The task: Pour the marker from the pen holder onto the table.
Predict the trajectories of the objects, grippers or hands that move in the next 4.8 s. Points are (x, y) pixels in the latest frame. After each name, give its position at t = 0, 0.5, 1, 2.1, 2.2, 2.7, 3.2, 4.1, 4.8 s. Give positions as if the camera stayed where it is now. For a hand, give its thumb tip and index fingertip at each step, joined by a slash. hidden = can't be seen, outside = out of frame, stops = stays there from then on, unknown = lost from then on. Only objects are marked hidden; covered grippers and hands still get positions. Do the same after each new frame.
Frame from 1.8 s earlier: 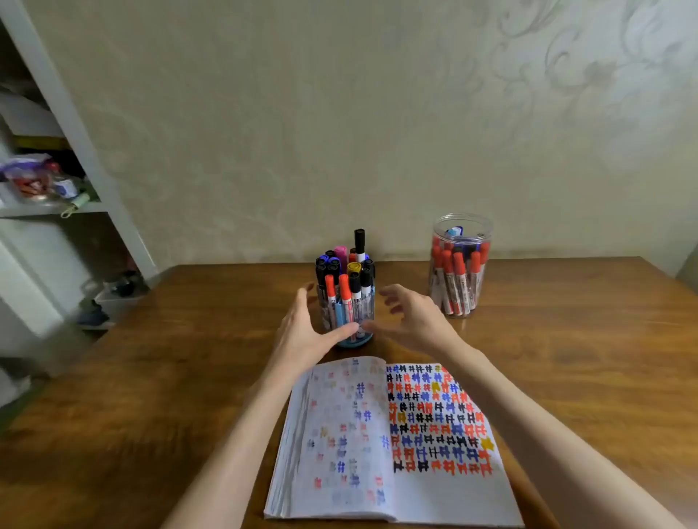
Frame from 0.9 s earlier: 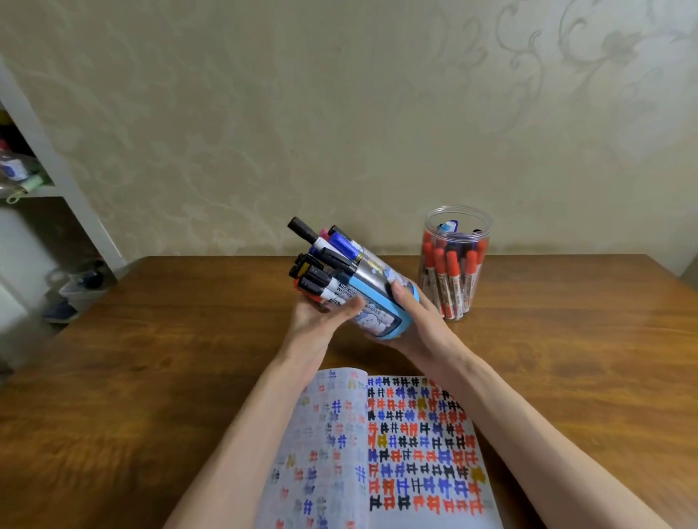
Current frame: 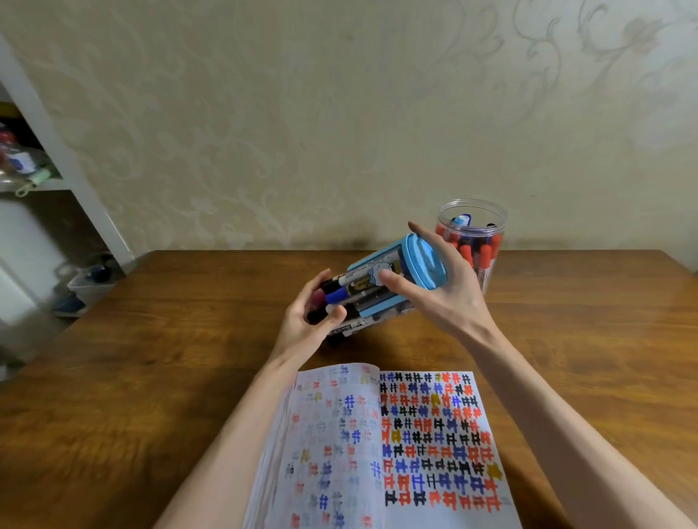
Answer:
blue pen holder: (395, 278) (404, 276) (421, 276) (430, 288) (429, 290) (440, 286) (435, 288) (447, 283) (453, 274)
bunch of assorted markers: (340, 300) (347, 307) (361, 316) (364, 318) (363, 319) (349, 321) (360, 326) stops
all-black marker: hidden hidden hidden (395, 314) (393, 315) (403, 306) (397, 309) (332, 367) (344, 337)
left hand: (348, 305)/(332, 269) (362, 313)/(339, 272) (364, 306)/(366, 287) (339, 307)/(347, 296) (338, 308)/(346, 297) (300, 315)/(306, 304) (345, 321)/(346, 310) (337, 318)/(334, 297) (360, 338)/(360, 324)
right hand: (387, 273)/(414, 220) (391, 273)/(416, 211) (411, 270)/(434, 209) (430, 280)/(450, 235) (427, 281)/(448, 234) (442, 269)/(466, 229) (433, 274)/(457, 233) (447, 271)/(467, 228) (459, 261)/(479, 213)

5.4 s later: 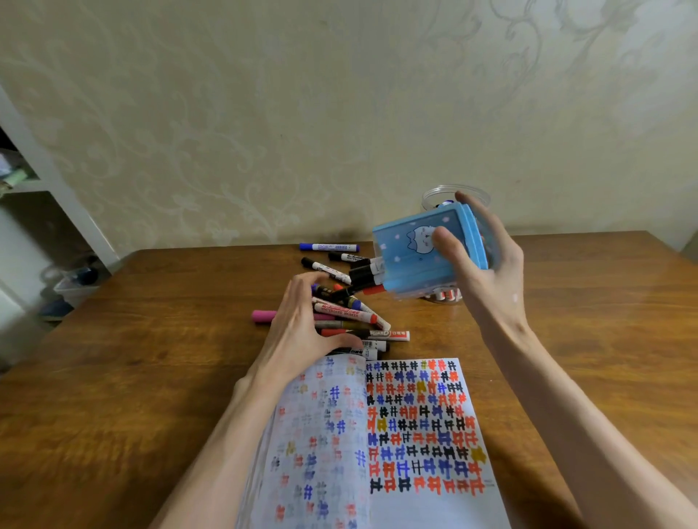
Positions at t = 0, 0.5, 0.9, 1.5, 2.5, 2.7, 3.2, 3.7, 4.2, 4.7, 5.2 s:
blue pen holder: (429, 251) (422, 262) (408, 273) (388, 283) (424, 266) (422, 268) (397, 289) (446, 299) (463, 305) (469, 306) (469, 306)
bunch of assorted markers: (344, 312) (344, 314) (337, 316) (336, 317) (339, 315) (336, 314) (327, 315) stops
white marker with orange cap: hidden hidden (338, 321) hidden (336, 348) stops
left hand: (362, 341)/(329, 273) (332, 312)/(330, 283) (344, 326)/(335, 280) (336, 309)/(341, 295) (322, 320)/(326, 298) (333, 313)/(333, 295) (371, 332)/(347, 259) (412, 321)/(385, 244) (390, 332)/(379, 277) (382, 331)/(376, 283) (328, 343)/(328, 319)
right hand: (445, 230)/(462, 189) (440, 239)/(448, 205) (421, 251)/(433, 212) (401, 264)/(415, 226) (436, 243)/(453, 204) (434, 244)/(446, 206) (405, 294)/(409, 242) (442, 343)/(460, 271) (448, 336)/(484, 278) (455, 304)/(517, 239) (373, 330)/(368, 312)

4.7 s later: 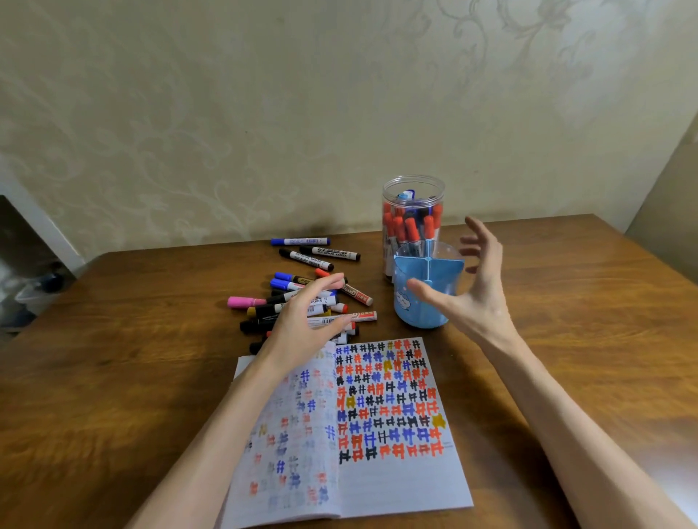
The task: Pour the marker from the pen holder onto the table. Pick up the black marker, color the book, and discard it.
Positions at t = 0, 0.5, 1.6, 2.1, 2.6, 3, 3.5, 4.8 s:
all-black marker: hidden (304, 336) (352, 311) (360, 309) (386, 306) (404, 319) (380, 316) (352, 348)
open book with colored marks: (338, 423) (338, 423) (338, 423) (338, 423) (338, 423) (330, 418) (308, 390) (302, 378)
black marker cap: hidden hidden (315, 327) (324, 328) (323, 338) (330, 368) (301, 343) (298, 348)
left hand: (349, 315)/(342, 271) (298, 330)/(298, 307) (326, 333)/(328, 313) (334, 334)/(339, 315) (332, 345)/(337, 332) (342, 377)/(345, 366) (310, 350)/(314, 341) (308, 355)/(310, 337)
right hand: (413, 284)/(468, 221) (339, 314)/(334, 297) (331, 317)/(327, 312) (339, 311)/(334, 316) (361, 310)/(359, 315) (378, 318)/(375, 324) (356, 318)/(354, 326) (327, 365)/(327, 369)

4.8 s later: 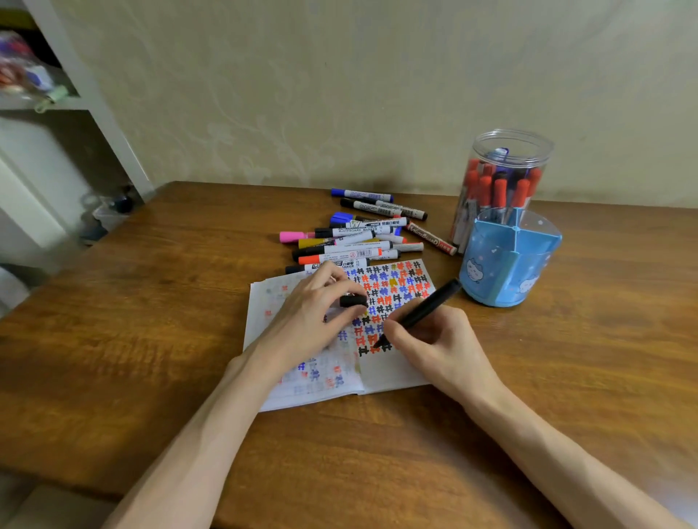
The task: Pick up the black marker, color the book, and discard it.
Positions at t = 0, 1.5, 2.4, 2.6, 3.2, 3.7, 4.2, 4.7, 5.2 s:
all-black marker: (421, 310) (404, 321) (417, 289) (415, 289) (411, 291) (394, 272) (237, 280) outside outside
black marker cap: (353, 301) (352, 301) (362, 296) (364, 298) (363, 296) (351, 281) (188, 285) outside outside
left hand: (363, 310)/(366, 292) (362, 308)/(365, 292) (370, 305)/(378, 284) (373, 307)/(379, 282) (371, 303)/(381, 282) (364, 287)/(369, 269) (209, 289)/(211, 275) outside outside
right hand: (386, 323)/(385, 327) (371, 331)/(372, 339) (414, 279)/(404, 282) (411, 283)/(401, 292) (407, 292)/(398, 289) (394, 301)/(391, 284) (370, 325)/(363, 297) (231, 356)/(221, 330) (103, 416)/(93, 385)

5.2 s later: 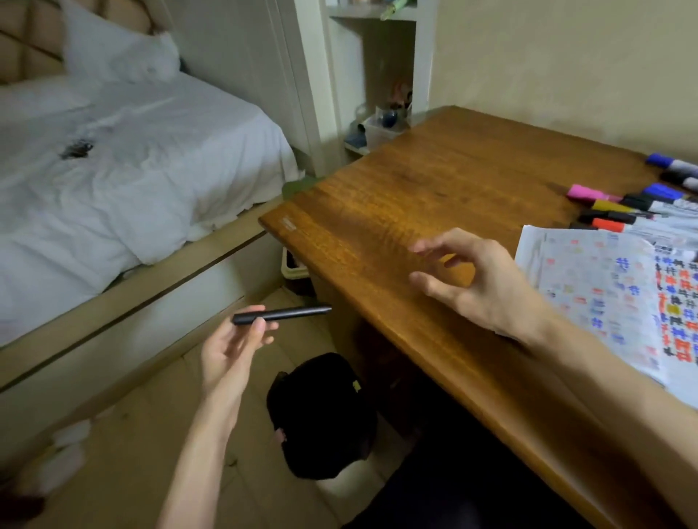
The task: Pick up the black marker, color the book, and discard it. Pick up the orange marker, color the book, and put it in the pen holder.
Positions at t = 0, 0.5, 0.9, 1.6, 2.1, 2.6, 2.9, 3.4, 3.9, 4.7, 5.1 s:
white marker with orange cap: (646, 232) (646, 232) (646, 232) (646, 232) (652, 243) outside outside outside outside outside outside
left hand: (262, 323)/(264, 309) (292, 334)/(285, 311) (472, 247)/(480, 224) outside (616, 232)/(620, 211) outside outside outside outside outside outside
right hand: (415, 277)/(412, 250) (411, 271)/(408, 244) (531, 257)/(530, 230) outside outside outside outside outside outside outside outside

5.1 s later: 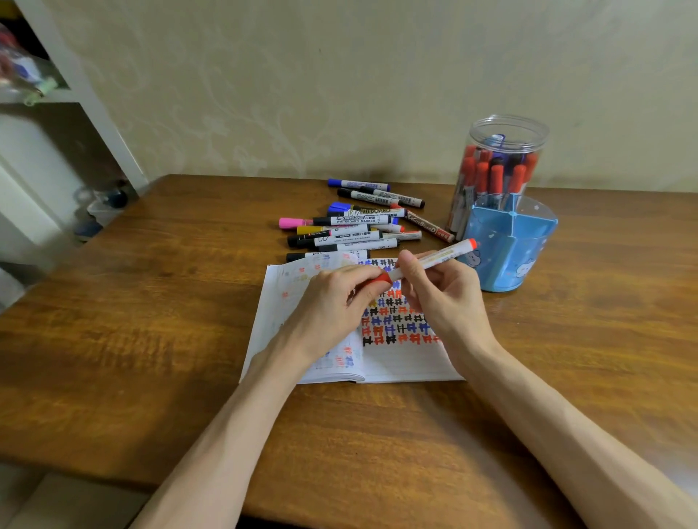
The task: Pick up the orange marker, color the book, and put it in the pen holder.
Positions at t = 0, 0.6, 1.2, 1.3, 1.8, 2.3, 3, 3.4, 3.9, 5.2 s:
white marker with orange cap: (425, 262) (421, 266) (420, 267) (420, 266) (411, 276) (419, 269) (421, 269) (413, 267) (408, 276) (417, 265)
left hand: (385, 287)/(389, 279) (376, 285)/(387, 291) (380, 284)/(376, 297) (378, 281)/(376, 299) (368, 291)/(377, 310) (388, 293)/(381, 291) (379, 289)/(380, 309) (376, 289)/(382, 301) (384, 297)/(381, 294) (390, 284)/(387, 293)
right hand: (405, 253)/(396, 270) (393, 265)/(389, 274) (397, 260)/(388, 278) (395, 261)/(388, 279) (384, 273)/(379, 289) (402, 255)/(391, 281) (399, 263)/(390, 280) (394, 264)/(384, 278) (395, 262)/(387, 292) (396, 259)/(389, 273)

